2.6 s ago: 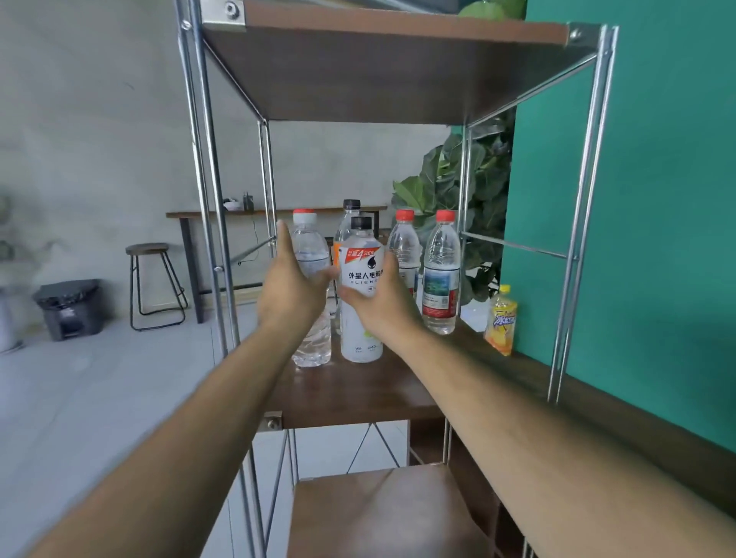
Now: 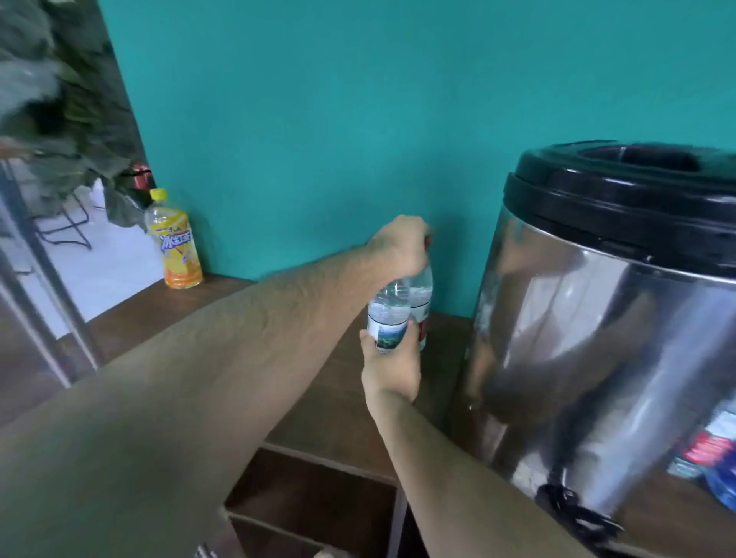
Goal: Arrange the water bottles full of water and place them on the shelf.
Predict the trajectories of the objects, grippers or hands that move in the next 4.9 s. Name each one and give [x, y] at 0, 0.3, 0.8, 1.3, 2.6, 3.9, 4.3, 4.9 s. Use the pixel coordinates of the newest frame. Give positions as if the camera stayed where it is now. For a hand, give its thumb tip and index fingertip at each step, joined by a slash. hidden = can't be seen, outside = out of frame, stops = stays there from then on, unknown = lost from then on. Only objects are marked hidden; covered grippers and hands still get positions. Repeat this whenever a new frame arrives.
red-capped water bottle: [420, 297] [382, 328] [331, 378] [328, 385] hidden hidden hidden hidden
red-capped water bottle: [389, 316] [360, 362] [384, 378] [388, 390] outside outside stops
left hand: [414, 256]/[423, 248] [371, 276]/[372, 254] [343, 315]/[335, 276] [361, 399]/[315, 363] unknown
right hand: [362, 325]/[400, 312] [332, 395]/[378, 355] [351, 416]/[391, 371] [357, 434]/[399, 385] outside [525, 546]/[504, 430] outside outside

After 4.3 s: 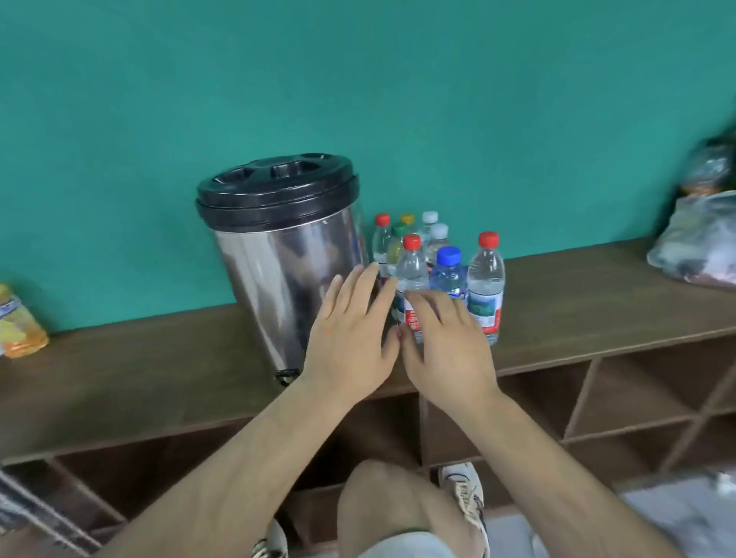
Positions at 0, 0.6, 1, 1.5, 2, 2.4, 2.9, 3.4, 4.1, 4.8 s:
blue sports drink bottle: [449, 280] [449, 280] [463, 291] [379, 346] hidden hidden hidden hidden hidden hidden
red-capped water bottle: [485, 290] [485, 290] [491, 301] [428, 343] outside hidden hidden hidden hidden hidden
white-capped bottle with dark label: [437, 244] [437, 244] [437, 244] [437, 244] [437, 244] [437, 244] [437, 244] [437, 244] [437, 244] [442, 274]
left hand: [394, 325]/[387, 280] [473, 282]/[464, 245] [476, 291]/[472, 263] [403, 344]/[400, 295] unknown
right hand: [406, 329]/[411, 294] [478, 297]/[476, 252] [479, 302]/[478, 268] [402, 361]/[396, 298] unknown

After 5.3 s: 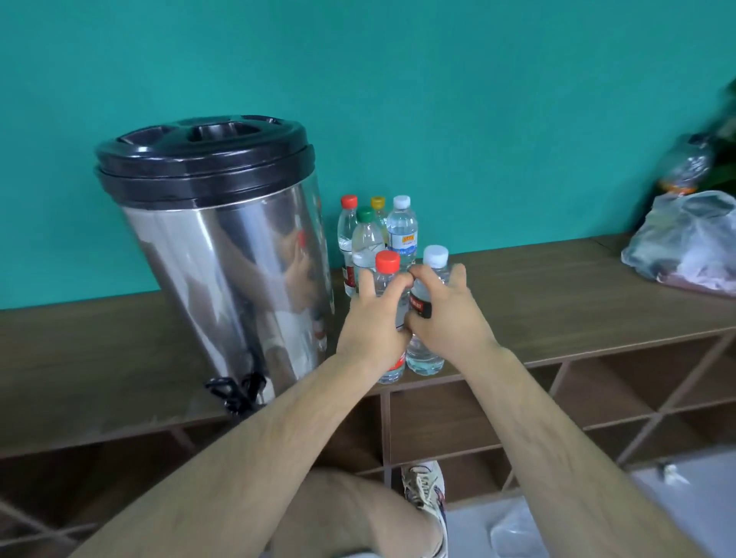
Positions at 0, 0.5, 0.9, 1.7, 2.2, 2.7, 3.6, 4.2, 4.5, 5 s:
red-capped water bottle: [390, 319] [87, 453] hidden hidden hidden hidden hidden hidden hidden hidden
white-capped bottle with dark label: [429, 311] [164, 443] hidden outside outside stops
green-capped water bottle: [367, 247] [367, 247] [367, 247] [367, 247] [367, 247] [367, 247] [370, 261] [389, 280] [368, 368] outside
white-capped bottle with blue and yellow label: [401, 234] [401, 234] [401, 234] [401, 234] [401, 234] [401, 234] [401, 245] [425, 275] [433, 365] outside
left hand: [404, 328]/[411, 279] [178, 425]/[128, 332] unknown
right hand: [414, 314]/[408, 277] [174, 395]/[121, 311] unknown

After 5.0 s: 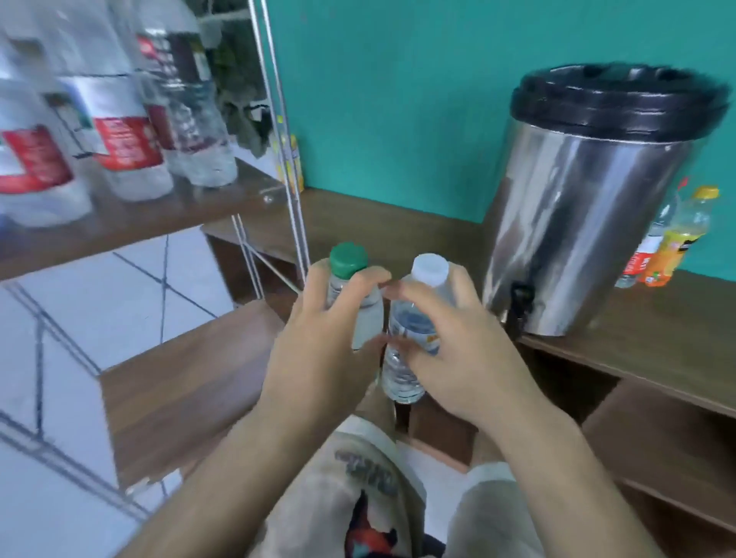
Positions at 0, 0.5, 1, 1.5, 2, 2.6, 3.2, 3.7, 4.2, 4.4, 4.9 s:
green-capped water bottle: [353, 311] [114, 354] [107, 393] stops
white-capped bottle with blue and yellow label: [415, 329] [192, 342] [168, 374] [165, 375] hidden hidden hidden hidden hidden hidden [171, 378]
red-capped water bottle: [650, 239] [650, 239] [650, 239] [650, 239] [650, 239] [650, 239] [650, 239] [651, 222] [698, 267] [716, 281] [503, 290]
yellow-capped bottle with orange label: [679, 238] [679, 238] [679, 238] [679, 238] [679, 238] [679, 238] [679, 238] [677, 236] outside outside [557, 303]
left hand: [386, 337]/[384, 275] [162, 362]/[132, 311] [143, 398]/[117, 354] [140, 399]/[120, 362] [176, 362]/[158, 332] [622, 297]/[641, 248] [661, 246]/[697, 179] [681, 204]/[658, 203] [697, 276]/[732, 253] [719, 298]/outside [506, 310]/[537, 264]
right hand: [390, 339]/[383, 290] [179, 355]/[158, 326] [151, 390]/[135, 363] [151, 392]/[123, 362] [226, 330]/[220, 307] [652, 296]/[679, 254] [706, 250]/[711, 207] [667, 237]/[667, 206] [717, 289]/[728, 251] outside [527, 317]/[533, 251]

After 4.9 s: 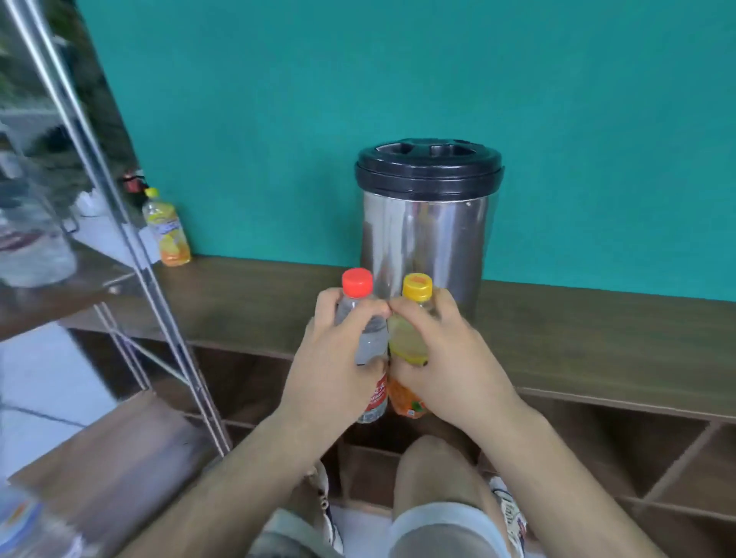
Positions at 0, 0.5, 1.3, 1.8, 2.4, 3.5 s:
red-capped water bottle: [362, 345] [101, 422] [70, 449] [60, 451] [28, 459] hidden
yellow-capped bottle with orange label: [412, 346] [180, 395] [134, 432] [134, 433] hidden hidden
left hand: [374, 360]/[388, 314] [141, 417]/[131, 367] [94, 466]/[94, 420] [104, 456]/[88, 420] [156, 387]/[149, 356] [412, 190]/[393, 153]
right hand: [392, 363]/[382, 304] [158, 417]/[132, 360] [115, 447]/[95, 412] [119, 453]/[98, 416] [165, 375]/[159, 337] [423, 216]/[458, 146]

